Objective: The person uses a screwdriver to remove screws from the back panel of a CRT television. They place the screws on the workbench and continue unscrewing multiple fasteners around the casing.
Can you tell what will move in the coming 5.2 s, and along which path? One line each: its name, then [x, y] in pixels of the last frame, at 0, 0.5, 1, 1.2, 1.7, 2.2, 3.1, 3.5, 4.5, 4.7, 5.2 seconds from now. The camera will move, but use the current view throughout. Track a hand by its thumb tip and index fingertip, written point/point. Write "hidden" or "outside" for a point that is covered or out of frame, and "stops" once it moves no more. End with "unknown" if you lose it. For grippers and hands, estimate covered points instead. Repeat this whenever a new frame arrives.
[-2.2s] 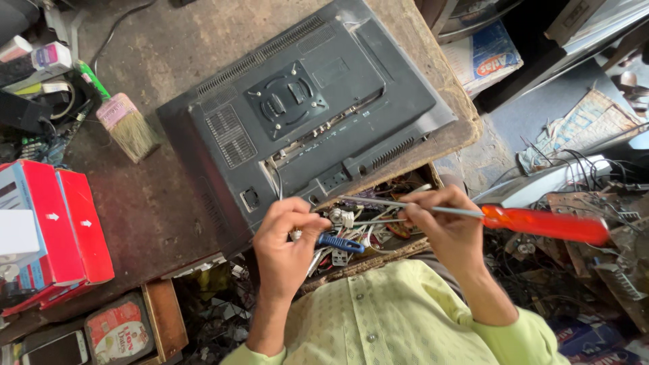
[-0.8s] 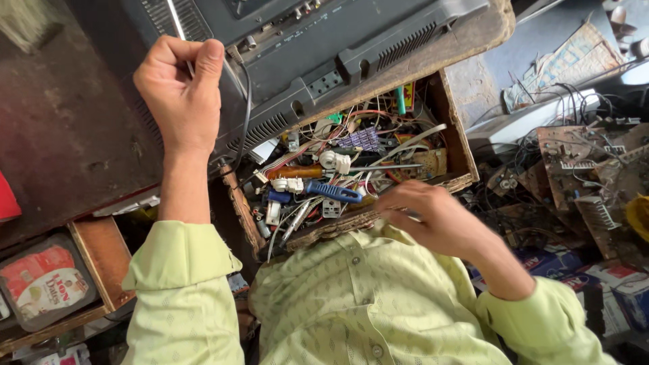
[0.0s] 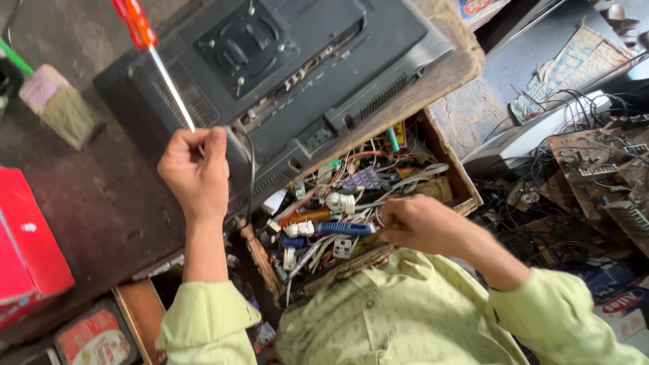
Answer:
large red-handled screwdriver: [147, 43] [155, 40] [150, 38] [149, 38] [147, 39] [194, 38] [247, 12] [280, 0] outside outside outside
small yellow screwdriver: [387, 229] [393, 107] [381, 64] [377, 62] [370, 64] [374, 56] [396, 38] [383, 57] [352, 58] [352, 63] [345, 61]
left hand: [219, 129]/[216, 142] [221, 132]/[216, 141] [220, 128]/[216, 140] [220, 128]/[216, 139] [220, 129]/[218, 142] [243, 139]/[235, 148] [251, 100]/[236, 106] [314, 34]/[293, 39] [314, 41]/[301, 48] [307, 46]/[294, 51] [318, 38]/[306, 16]
right hand: [385, 236]/[395, 232] [413, 124]/[402, 111] [376, 68]/[387, 62] [373, 67]/[386, 60] [363, 66]/[379, 64] [375, 63]/[385, 54] [404, 43]/[411, 31] [384, 63]/[385, 47] [361, 76]/[361, 71] [354, 74]/[356, 62] [360, 87]/[363, 79]

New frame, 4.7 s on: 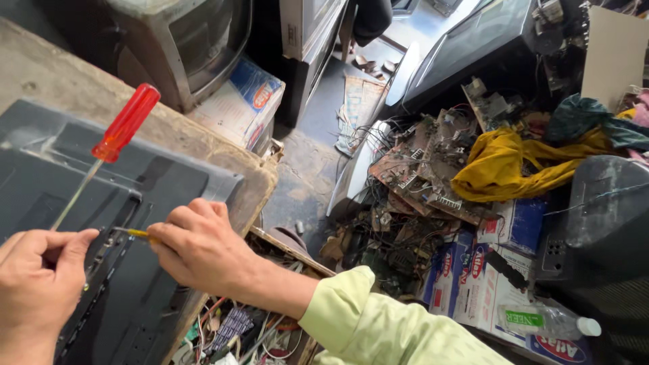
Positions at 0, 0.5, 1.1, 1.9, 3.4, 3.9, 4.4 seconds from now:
large red-handled screwdriver: [104, 154] [112, 151] [125, 151] [118, 150] [113, 149] [121, 153] [123, 151]
small yellow screwdriver: [148, 236] [144, 229] [141, 223] [129, 208] [147, 230] [146, 229] [163, 194]
left hand: [88, 233]/[74, 246] [96, 223]/[66, 212] [104, 219]/[70, 205] [96, 220]/[66, 221] [94, 218]/[57, 203] [100, 219]/[62, 201] [101, 220]/[64, 203]
right hand: [154, 250]/[150, 237] [176, 244]/[175, 236] [155, 234]/[142, 219] [143, 203]/[143, 196] [151, 240]/[154, 228] [148, 239]/[150, 227] [168, 202]/[161, 190]

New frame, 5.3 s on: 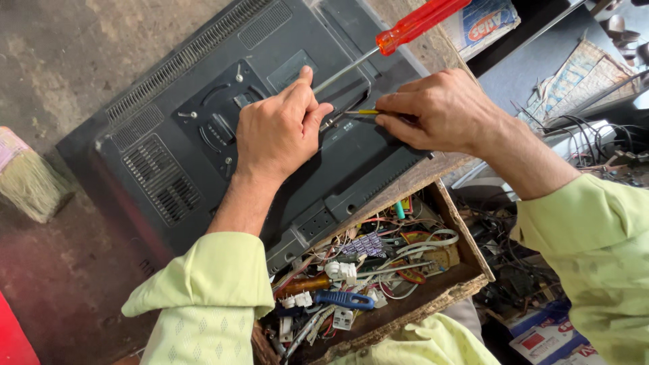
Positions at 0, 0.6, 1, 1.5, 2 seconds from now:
small yellow screwdriver: [377, 113] [380, 111] [389, 121] [371, 131] [365, 133]
left hand: [330, 108]/[311, 97] [329, 106]/[311, 98] [329, 103]/[311, 90] [327, 103]/[313, 80] [329, 105]/[312, 76]
right hand: [384, 121]/[381, 110] [379, 128]/[375, 117] [385, 133]/[384, 121] [373, 141]/[377, 126] [368, 140]/[368, 131]

